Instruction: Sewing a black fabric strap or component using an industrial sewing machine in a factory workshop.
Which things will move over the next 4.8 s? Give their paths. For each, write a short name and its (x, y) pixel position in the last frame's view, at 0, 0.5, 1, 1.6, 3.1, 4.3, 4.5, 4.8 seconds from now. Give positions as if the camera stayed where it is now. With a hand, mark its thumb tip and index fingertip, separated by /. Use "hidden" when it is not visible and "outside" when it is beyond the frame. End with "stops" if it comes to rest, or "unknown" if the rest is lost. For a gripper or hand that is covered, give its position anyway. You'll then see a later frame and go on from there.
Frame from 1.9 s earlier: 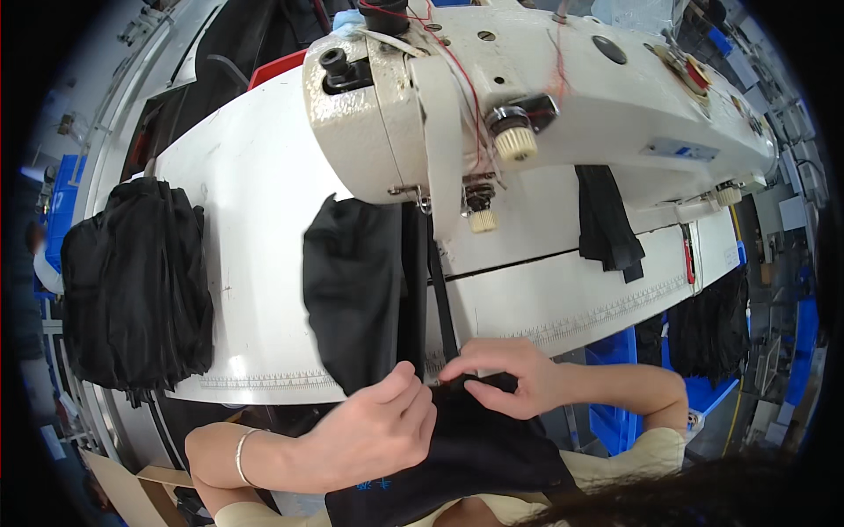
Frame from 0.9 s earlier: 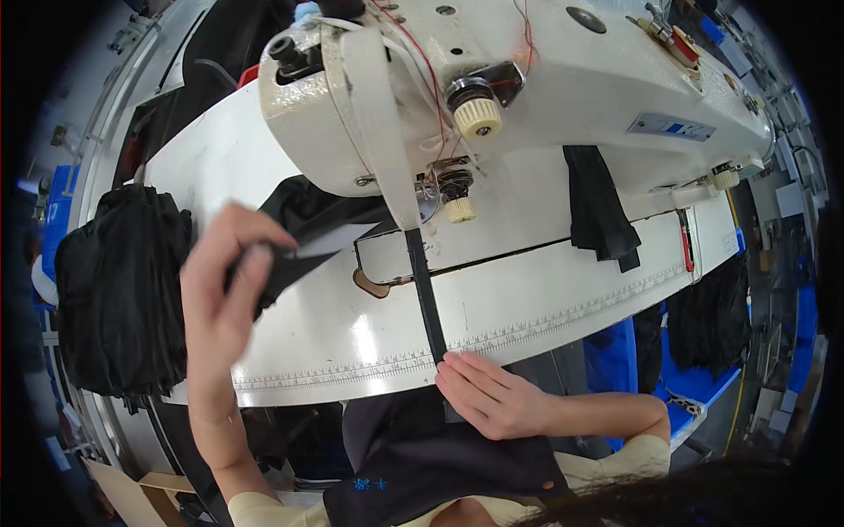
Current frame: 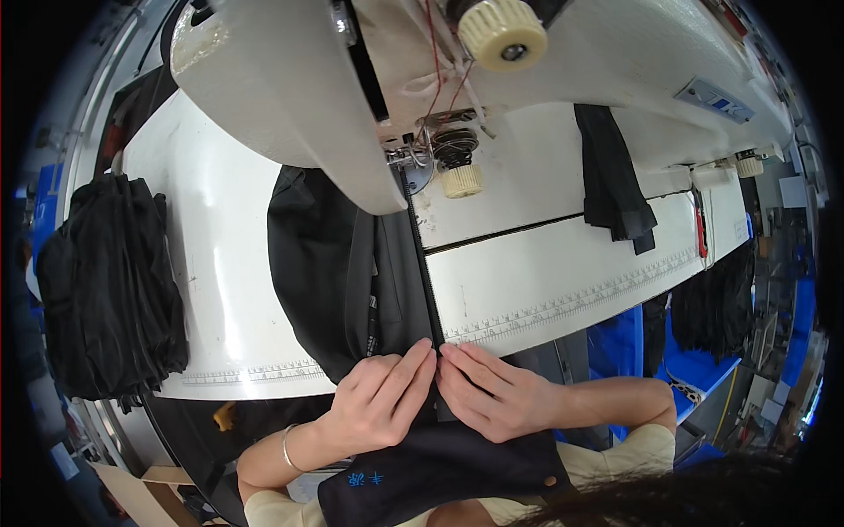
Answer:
black fabric pouch: (343, 274) (346, 271) (278, 262) hidden hidden (257, 282) (234, 293) (243, 271)
black fabric strap: (431, 296) (431, 297) hidden hidden hidden (380, 301) (385, 307) (407, 302)
left hand: (405, 385)/(422, 354) (407, 385)/(427, 351) (405, 372)/(427, 334) (374, 266)/(386, 239) (371, 267)/(390, 240) (331, 299)/(313, 245) (349, 270)/(310, 194) (356, 244)/(356, 224)
right hand: (463, 397)/(451, 375) (463, 399)/(451, 376) (467, 388)/(454, 360) (446, 288)/(429, 270) (430, 274)/(433, 259) (359, 224)/(357, 233) (368, 234)/(359, 244) (401, 281)/(379, 265)

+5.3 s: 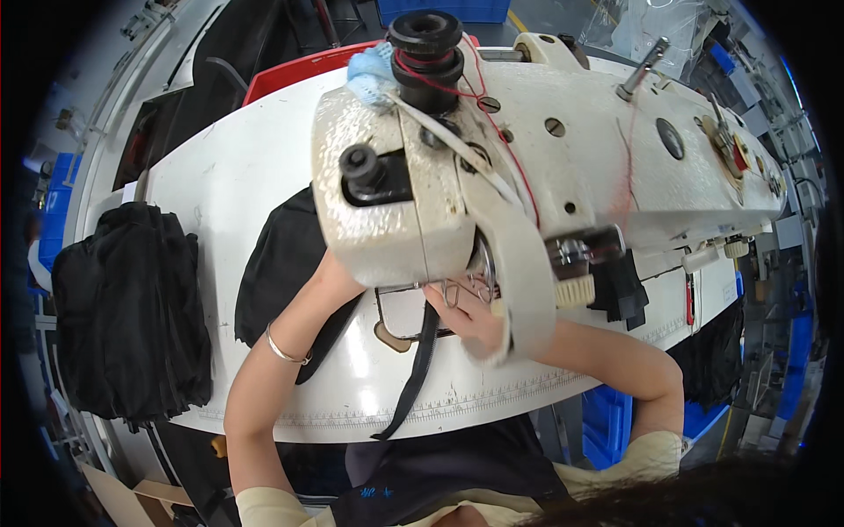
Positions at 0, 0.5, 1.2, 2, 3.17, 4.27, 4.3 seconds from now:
black fabric pouch: (283, 270) (266, 291) (316, 301) (308, 311) (282, 324) (286, 351) (286, 352)
black fabric strap: (421, 362) (427, 371) (451, 410) (451, 410) (417, 421) (447, 393) (447, 393)
left hand: (390, 252)/(406, 217) (381, 261)/(393, 220) (262, 368)/(287, 345) (239, 296)/(255, 263) (394, 321)/(409, 295) (395, 320)/(401, 303) (396, 318)/(401, 302)
right hand: (454, 324)/(442, 309) (464, 335)/(442, 315) (360, 319)/(350, 292) (385, 343)/(377, 329) (443, 427)/(418, 395) (467, 342)/(469, 338) (466, 342)/(468, 338)

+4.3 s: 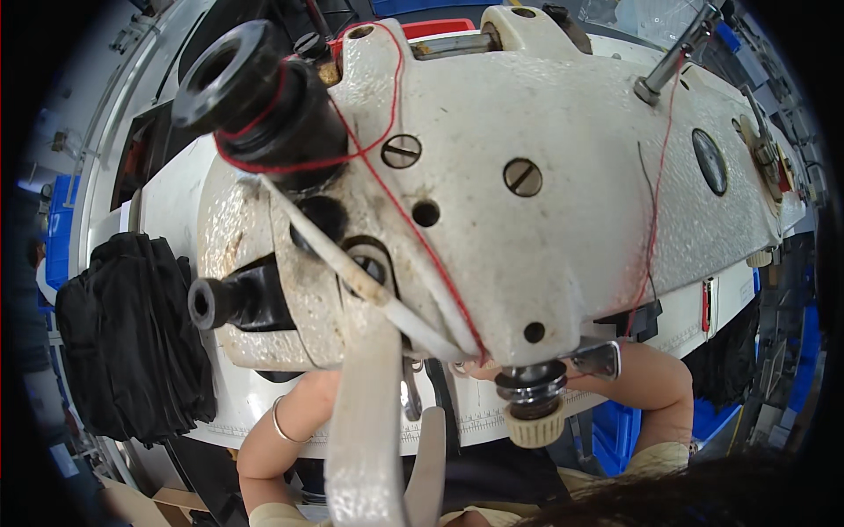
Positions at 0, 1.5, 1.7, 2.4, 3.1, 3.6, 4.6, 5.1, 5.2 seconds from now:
black fabric pouch: (280, 375) (284, 365) (288, 369) (284, 346) (279, 337) (285, 316) (290, 316) (285, 371) (294, 379)
black fabric strap: (446, 408) (439, 386) (439, 385) (431, 405) (435, 388) (431, 380) (410, 382) hidden hidden
left hand: (389, 335)/(395, 319) (397, 342)/(404, 312) (399, 350)/(403, 320) (393, 337)/(411, 314) (401, 335)/(418, 310) (399, 330)/(414, 305) (388, 328)/(380, 319) (388, 362)/(402, 334) (401, 371)/(413, 344)
right hand: (467, 353)/(468, 349) (465, 357)/(465, 349) (464, 361)/(461, 352) (465, 353)/(446, 336) (459, 348)/(442, 330) (458, 340)/(450, 327) (447, 353)/(434, 336) (470, 375)/(451, 356) (470, 380)/(450, 359)

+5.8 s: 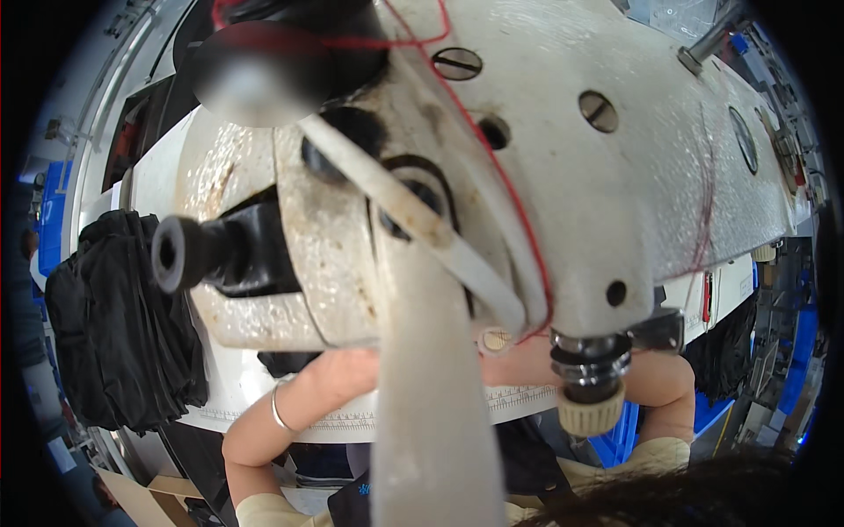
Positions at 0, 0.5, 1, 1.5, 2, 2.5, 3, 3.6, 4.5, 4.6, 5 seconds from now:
black fabric pouch: (285, 361) (361, 340) (362, 333) (364, 354) (368, 379) (343, 354) hidden hidden hidden hidden hidden
black fabric strap: hidden (444, 345) (443, 350) (450, 355) (451, 366) hidden hidden hidden hidden hidden hidden
left hand: (409, 347)/(417, 324) (410, 437)/(411, 434) (359, 420)/(395, 387) (427, 413)/(437, 399) (429, 418)/(439, 396) (411, 363)/(431, 341) (398, 339)/(401, 309) (403, 346)/(411, 322) (404, 335)/(420, 322) (404, 333)/(419, 318) (409, 336)/(407, 308)
right hand: (470, 354)/(463, 337) (478, 408)/(455, 399) (475, 407)/(461, 402) (481, 414)/(468, 398) (483, 417)/(469, 400) (479, 374)/(462, 352) (473, 337)/(472, 332) (476, 337)/(468, 327) (476, 338)/(478, 330) (476, 339)/(478, 331) (477, 336)/(471, 325)

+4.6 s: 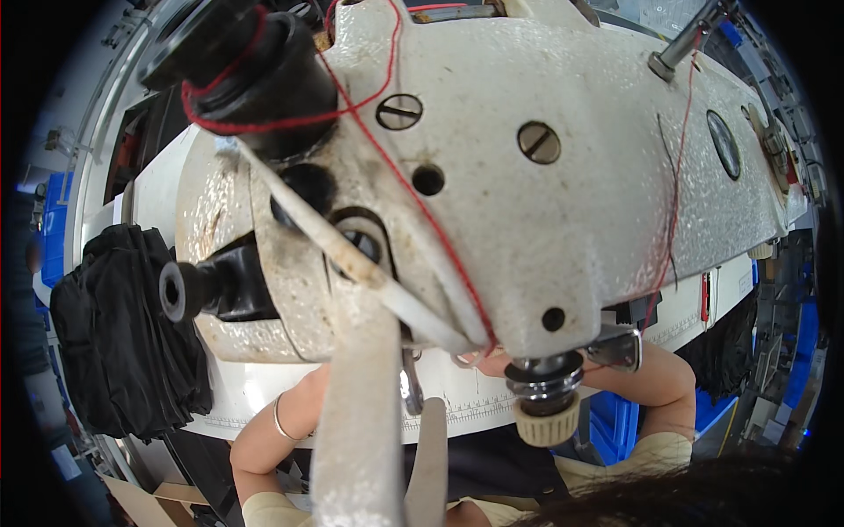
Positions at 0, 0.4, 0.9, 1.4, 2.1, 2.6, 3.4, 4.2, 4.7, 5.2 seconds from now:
black fabric pouch: hidden hidden (323, 333) (300, 289) (339, 360) (725, 403) hidden hidden hidden hidden
black fabric strap: hidden hidden hidden hidden (408, 356) (736, 411) hidden hidden hidden hidden
black fabric pouch: hidden hidden hidden hidden hidden hidden (114, 382) (112, 383) (44, 159) (291, 357)
left hand: (401, 341)/(415, 326) (408, 343)/(405, 316) (396, 340)/(418, 319) (389, 297)/(400, 279) (416, 460)/(410, 452) (418, 416)/(428, 389) (420, 414)/(425, 403) (106, 373)/(81, 349) (119, 352)/(111, 346) (358, 357)/(343, 344)
right hand: (473, 345)/(474, 337) (473, 342)/(467, 332) (471, 312)/(473, 313) (469, 320)/(472, 315) (429, 347)/(404, 351) (707, 425)/(736, 390) (627, 384)/(634, 380) (127, 342)/(126, 344) (123, 261)/(108, 225) (322, 443)/(295, 423)

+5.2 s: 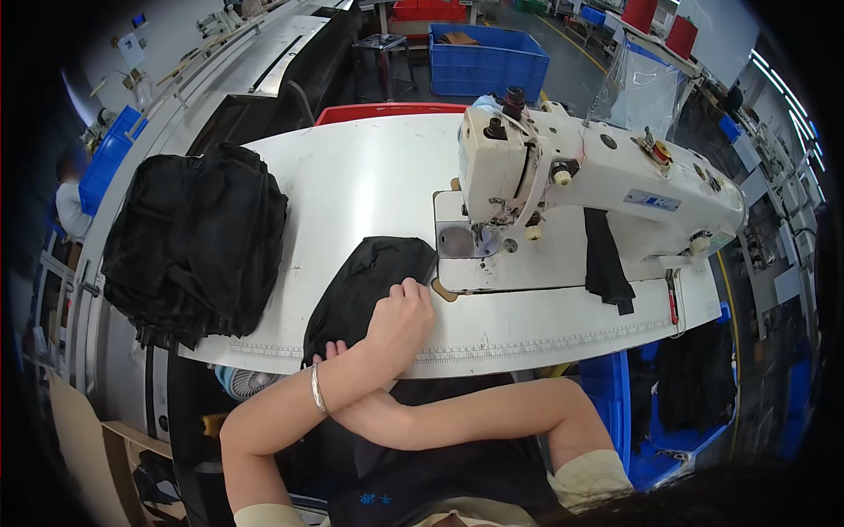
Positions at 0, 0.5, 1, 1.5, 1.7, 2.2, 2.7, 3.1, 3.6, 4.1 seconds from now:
black fabric pouch: (365, 292) (354, 302) (431, 291) (461, 303) (421, 286) (433, 258) stops
black fabric strap: hidden hidden hidden hidden hidden hidden hidden (597, 272) (638, 341) (480, 370)
left hand: (412, 316)/(406, 298) (382, 247)/(387, 238) (454, 215)/(459, 198) (435, 205)/(440, 186) (398, 198)/(401, 180) (508, 321)/(518, 312) (565, 273)/(566, 265) (576, 225)/(579, 217) (603, 254)/(598, 256) (472, 380)/(476, 363)
right hand: (353, 390)/(335, 363) (393, 324)/(374, 301) (474, 342)/(455, 310) (477, 327)/(458, 299) (532, 281)/(525, 263) (565, 217)/(562, 205) (574, 215)/(572, 208) (586, 213)/(586, 203) (640, 355)/(628, 321) (493, 404)/(485, 361)

